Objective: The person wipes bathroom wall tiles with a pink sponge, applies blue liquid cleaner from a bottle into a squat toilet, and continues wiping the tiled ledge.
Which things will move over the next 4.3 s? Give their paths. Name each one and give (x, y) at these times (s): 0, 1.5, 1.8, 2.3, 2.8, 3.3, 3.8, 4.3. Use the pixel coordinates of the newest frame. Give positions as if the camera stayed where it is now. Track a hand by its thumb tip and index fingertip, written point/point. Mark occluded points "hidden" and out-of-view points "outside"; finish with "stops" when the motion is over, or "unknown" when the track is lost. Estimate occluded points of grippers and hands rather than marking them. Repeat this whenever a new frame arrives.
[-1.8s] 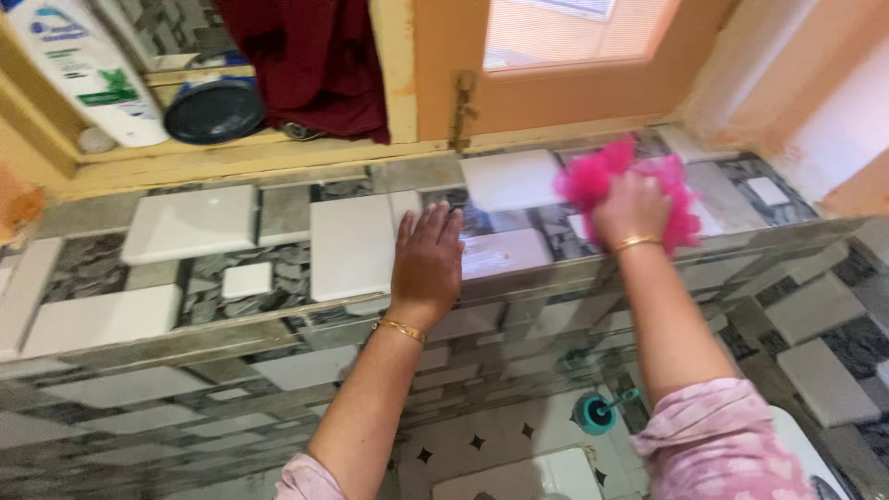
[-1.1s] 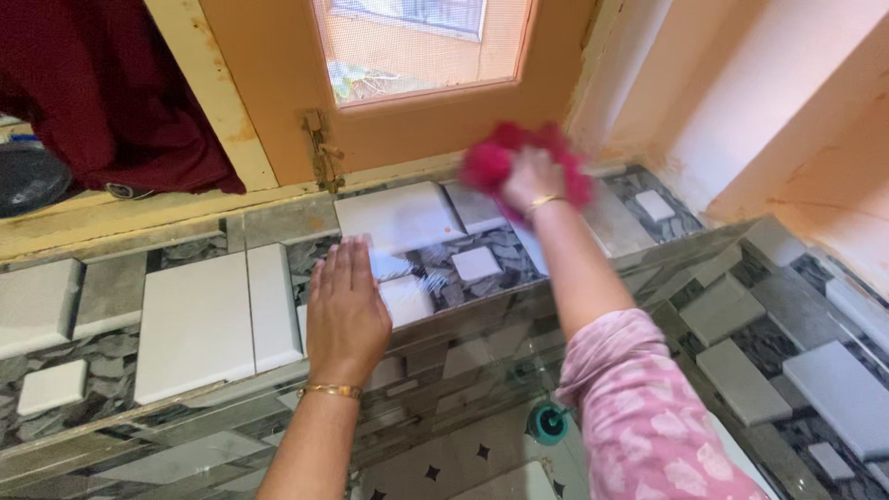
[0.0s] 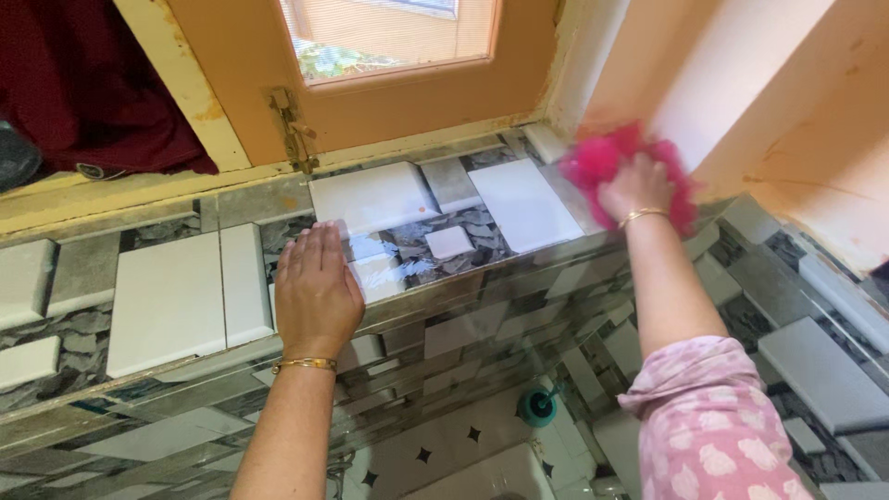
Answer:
pink mesh sponge: (628, 178) (221, 283) (244, 260) (65, 225) outside outside (95, 292) (185, 261)
left hand: (340, 260)/(331, 222) (135, 321)/(133, 282) outside outside outside outside outside outside
right hand: (604, 185)/(619, 164) (203, 316)/(193, 278) (233, 277)/(233, 247) (40, 267)/(50, 222) outside outside (79, 319)/(78, 278) (159, 274)/(173, 227)

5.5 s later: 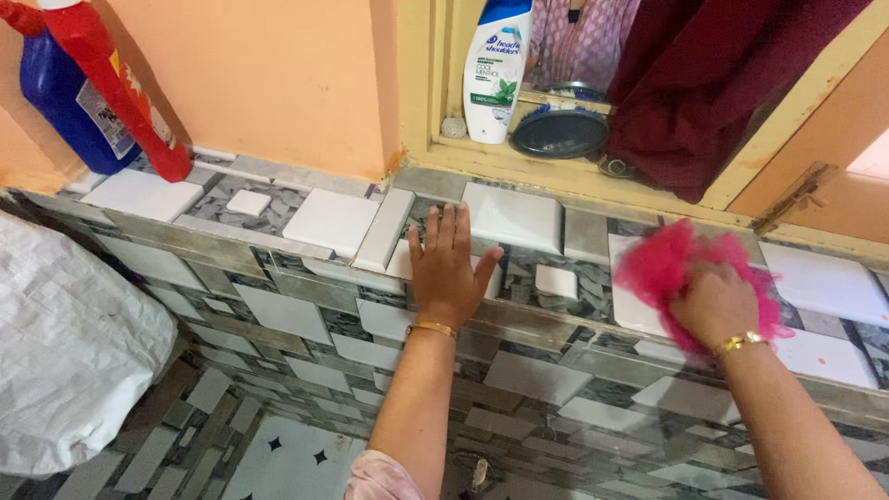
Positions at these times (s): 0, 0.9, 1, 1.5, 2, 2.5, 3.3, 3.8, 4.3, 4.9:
pink mesh sponge: (694, 285) (651, 246) (601, 239) (447, 181) (562, 229) (636, 282) (874, 316) (640, 281) (750, 286) (581, 277)
left hand: (501, 249)/(460, 204) (489, 249)/(451, 208) (489, 251)/(455, 207) (467, 243)/(427, 197) (468, 248)/(431, 201) (488, 249)/(454, 207) (485, 256)/(461, 218) (469, 258)/(454, 241) (474, 260)/(461, 244) (450, 259)/(442, 232)
right hand: (664, 293)/(677, 284) (620, 255)/(634, 233) (581, 236)/(581, 222) (420, 195)/(422, 177) (551, 237)/(544, 226) (615, 284)/(615, 268) (826, 303)/(841, 296) (621, 293)/(616, 268) (687, 289)/(730, 280) (565, 282)/(568, 270)

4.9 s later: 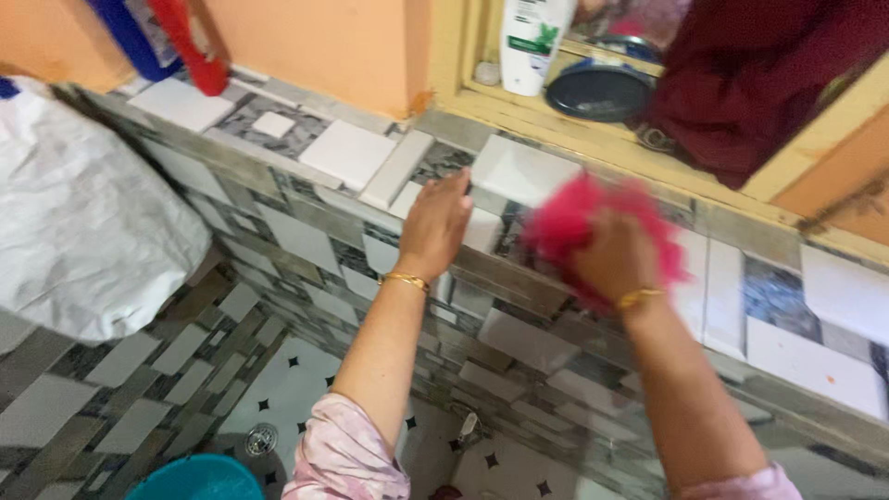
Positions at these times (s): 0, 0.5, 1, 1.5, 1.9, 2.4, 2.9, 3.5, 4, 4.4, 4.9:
pink mesh sponge: (604, 240) (507, 207) (485, 204) (414, 169) (398, 156) (302, 137) (265, 112) (335, 154) (502, 198) (553, 203) (552, 202)
red cleaner bottle with white cap: (189, 39) (189, 39) (189, 39) (189, 39) (189, 39) (134, 28) outside (92, 19) (338, 79) (460, 66) (497, 50)
left hand: (467, 200)/(465, 172) (455, 186)/(450, 158) (425, 205)/(425, 177) (346, 218)/(335, 182) (288, 205)/(282, 173) (189, 99)/(146, 71) (155, 58)/(123, 22) (134, 52)/(125, 22) (348, 135)/(361, 101) (454, 126)/(459, 71) (488, 106)/(494, 66)
right hand: (586, 243)/(592, 231) (459, 229)/(462, 209) (447, 218)/(448, 196) (383, 179)/(384, 161) (366, 162)/(376, 155) (282, 145)/(284, 133) (227, 128)/(252, 112) (312, 162)/(335, 144) (473, 200)/(492, 183) (543, 208)/(551, 193) (548, 208)/(548, 183)

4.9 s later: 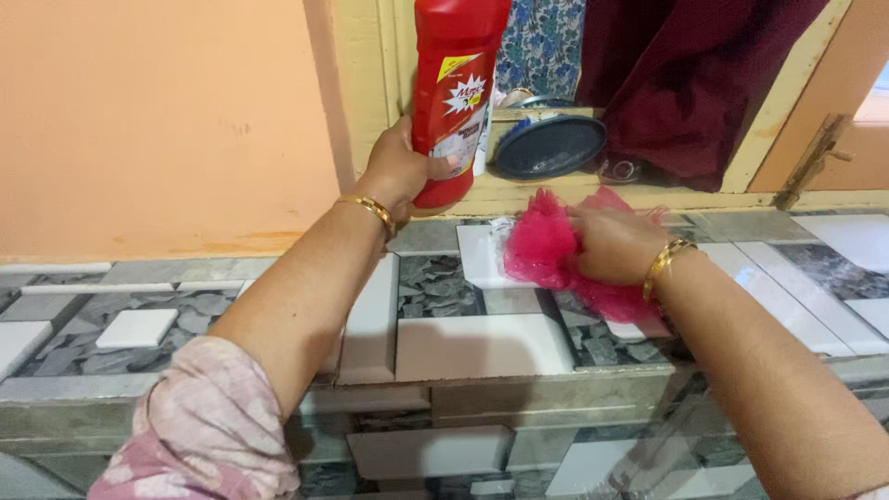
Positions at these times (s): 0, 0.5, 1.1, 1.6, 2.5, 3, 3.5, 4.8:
pink mesh sponge: (581, 250) (588, 248) (583, 247) (573, 243) (289, 319) (255, 333) (471, 291) (591, 262)
red cleaner bottle with white cap: (453, 94) (454, 98) (446, 99) (412, 104) stops
blue cleaner bottle with red nozzle: outside outside outside outside outside outside (119, 169) (529, 97)
left hand: (460, 164)/(445, 122) (452, 175)/(424, 144) (441, 171)/(415, 156) (413, 188)/(401, 174) outside outside (17, 215)/outside (526, 116)/(502, 59)
right hand: (583, 257)/(560, 231) (582, 259)/(566, 233) (571, 262)/(559, 227) (567, 260)/(568, 235) (262, 347)/(268, 319) (219, 370)/(203, 325) (446, 316)/(454, 277) (576, 288)/(569, 246)

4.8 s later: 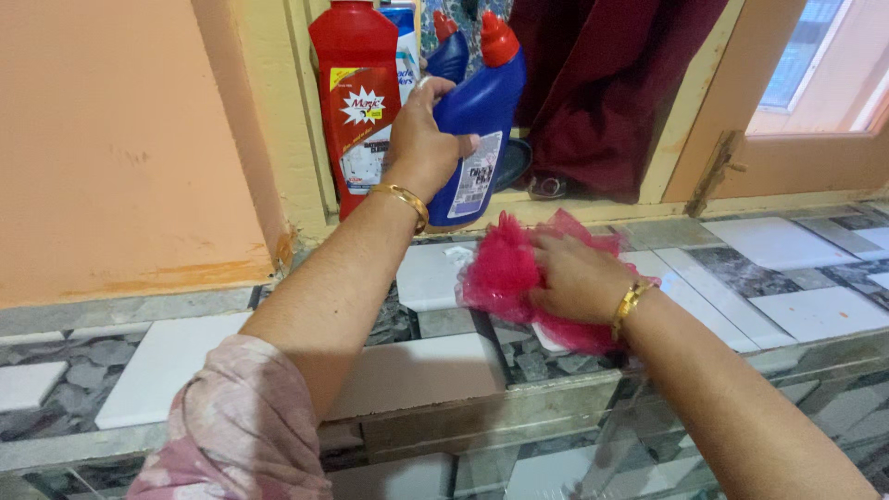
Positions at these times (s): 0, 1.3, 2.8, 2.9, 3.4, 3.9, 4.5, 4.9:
pink mesh sponge: (542, 275) (664, 277) hidden hidden hidden hidden hidden hidden
blue cleaner bottle with red nozzle: (475, 128) outside outside outside outside outside outside outside
left hand: (476, 144)/(452, 93) outside/(868, 432) outside outside outside outside outside outside
right hand: (531, 299)/(521, 261) outside outside outside outside outside outside outside

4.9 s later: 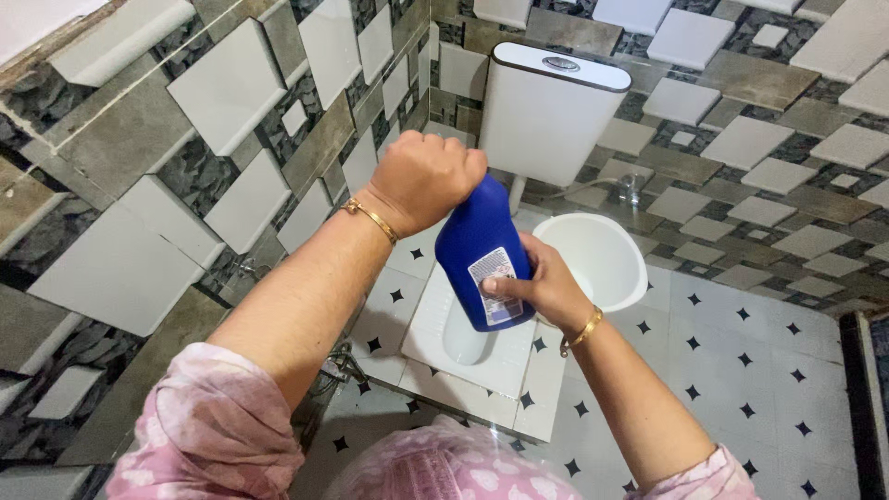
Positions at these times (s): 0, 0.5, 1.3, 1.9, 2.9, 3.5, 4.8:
blue cleaner bottle with red nozzle: (483, 256) (482, 256) (490, 267) (471, 284) (471, 296) (471, 306) (466, 294)
left hand: (462, 168)/(458, 171) (457, 215)/(460, 219) (463, 231)/(464, 228) (486, 235)/(492, 222) (491, 260)/(504, 233) (446, 275)/(450, 265) (443, 274)/(442, 249)
right hand: (487, 288)/(488, 244) (483, 287)/(497, 242) (494, 299)/(499, 253) (459, 287)/(477, 239) (485, 303)/(474, 261) (442, 313)/(459, 260) (446, 303)/(466, 259)

